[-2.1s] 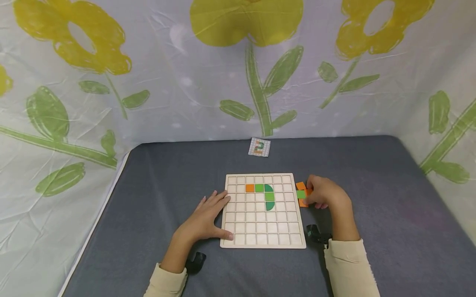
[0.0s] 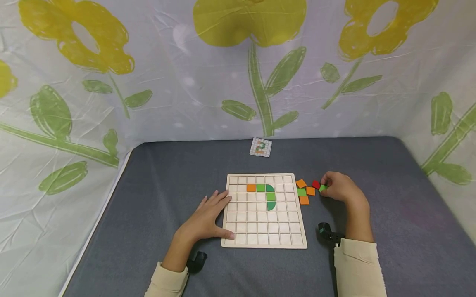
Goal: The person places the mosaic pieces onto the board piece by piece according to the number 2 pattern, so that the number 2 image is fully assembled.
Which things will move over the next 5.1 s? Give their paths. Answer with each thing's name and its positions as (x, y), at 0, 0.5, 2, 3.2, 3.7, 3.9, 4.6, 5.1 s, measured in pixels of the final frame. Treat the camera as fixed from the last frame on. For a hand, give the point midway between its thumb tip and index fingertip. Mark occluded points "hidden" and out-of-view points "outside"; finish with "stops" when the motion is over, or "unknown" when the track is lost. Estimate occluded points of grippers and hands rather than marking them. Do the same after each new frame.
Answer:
light green square tile: (323, 188) (322, 188) (293, 195) (261, 205) stops
right hand: (317, 190) (317, 190) (290, 191) (260, 202) (269, 192) (287, 183) (305, 180) (305, 179)

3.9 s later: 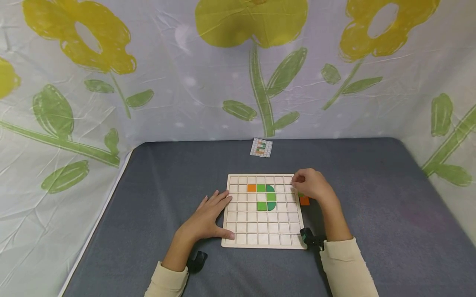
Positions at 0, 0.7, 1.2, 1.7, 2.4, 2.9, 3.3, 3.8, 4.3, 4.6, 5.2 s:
red quarter-circle tile: (314, 183) (309, 179) (310, 181) (310, 181) (308, 180) (300, 183) (287, 188) (273, 194) (260, 201) (253, 205) (252, 208)
right hand: (287, 183) (306, 181) (305, 179) (305, 179) (307, 177) (299, 178) (287, 183) (272, 188) (258, 196) (252, 200) (250, 203)

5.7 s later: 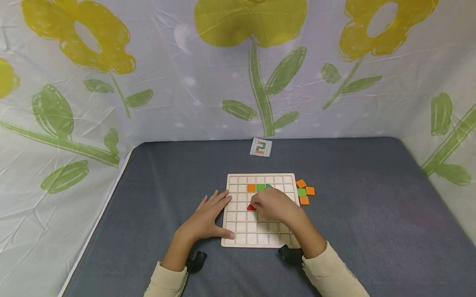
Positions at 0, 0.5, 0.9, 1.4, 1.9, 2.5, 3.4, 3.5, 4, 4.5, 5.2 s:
light green square tile: (302, 192) (302, 192) (302, 192) (301, 192) (302, 195) (303, 196) (277, 207) (274, 208) (254, 214) stops
right hand: (251, 208) (261, 211) (296, 196) (298, 194) (299, 193) (300, 193) (276, 203) (273, 204) (253, 211) (250, 213) (269, 208)

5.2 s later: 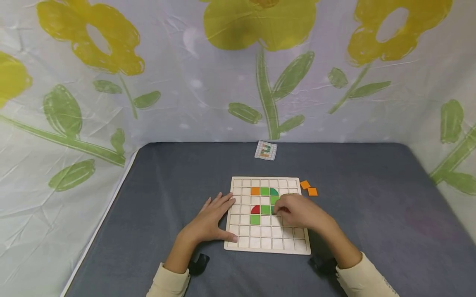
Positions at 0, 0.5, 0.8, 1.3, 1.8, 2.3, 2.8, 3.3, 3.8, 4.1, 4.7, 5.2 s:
orange square tile: (304, 185) (304, 186) (305, 195) (307, 203) (307, 204) (308, 205) (307, 208) (283, 222) (267, 230) (259, 230) stops
orange square tile: (312, 191) (312, 190) hidden hidden hidden hidden hidden (316, 205) stops
right hand: (273, 212) (299, 187) (300, 196) (304, 202) (302, 201) (302, 202) (302, 205) (280, 218) (265, 226) (257, 227) (253, 228) (259, 230)

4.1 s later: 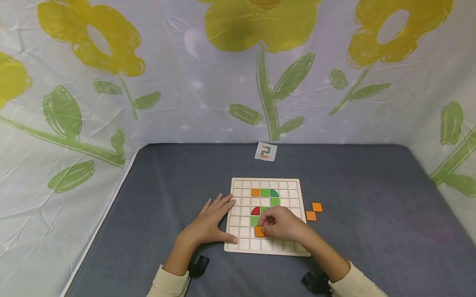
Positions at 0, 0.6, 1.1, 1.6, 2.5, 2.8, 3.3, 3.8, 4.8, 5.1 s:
orange square tile: (311, 216) (311, 216) (311, 216) (310, 216) (310, 216) (309, 216) (310, 216) (305, 218) (276, 230) (269, 232)
right hand: (257, 229) (253, 230) (259, 231) (294, 216) (307, 214) (307, 214) (308, 213) (302, 215) (275, 227) (269, 230)

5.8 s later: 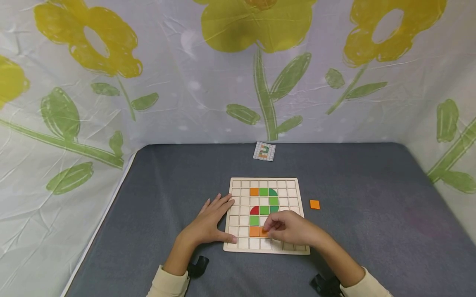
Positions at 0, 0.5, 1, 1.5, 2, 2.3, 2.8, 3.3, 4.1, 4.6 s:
orange square tile: (315, 205) (315, 205) (315, 205) (315, 204) (309, 212) (307, 212) (307, 213) (295, 223) (278, 232) (277, 232)
right hand: (262, 233) (259, 242) (264, 246) (306, 205) (308, 210) (304, 208) (303, 209) (291, 219) (276, 229) (274, 229)

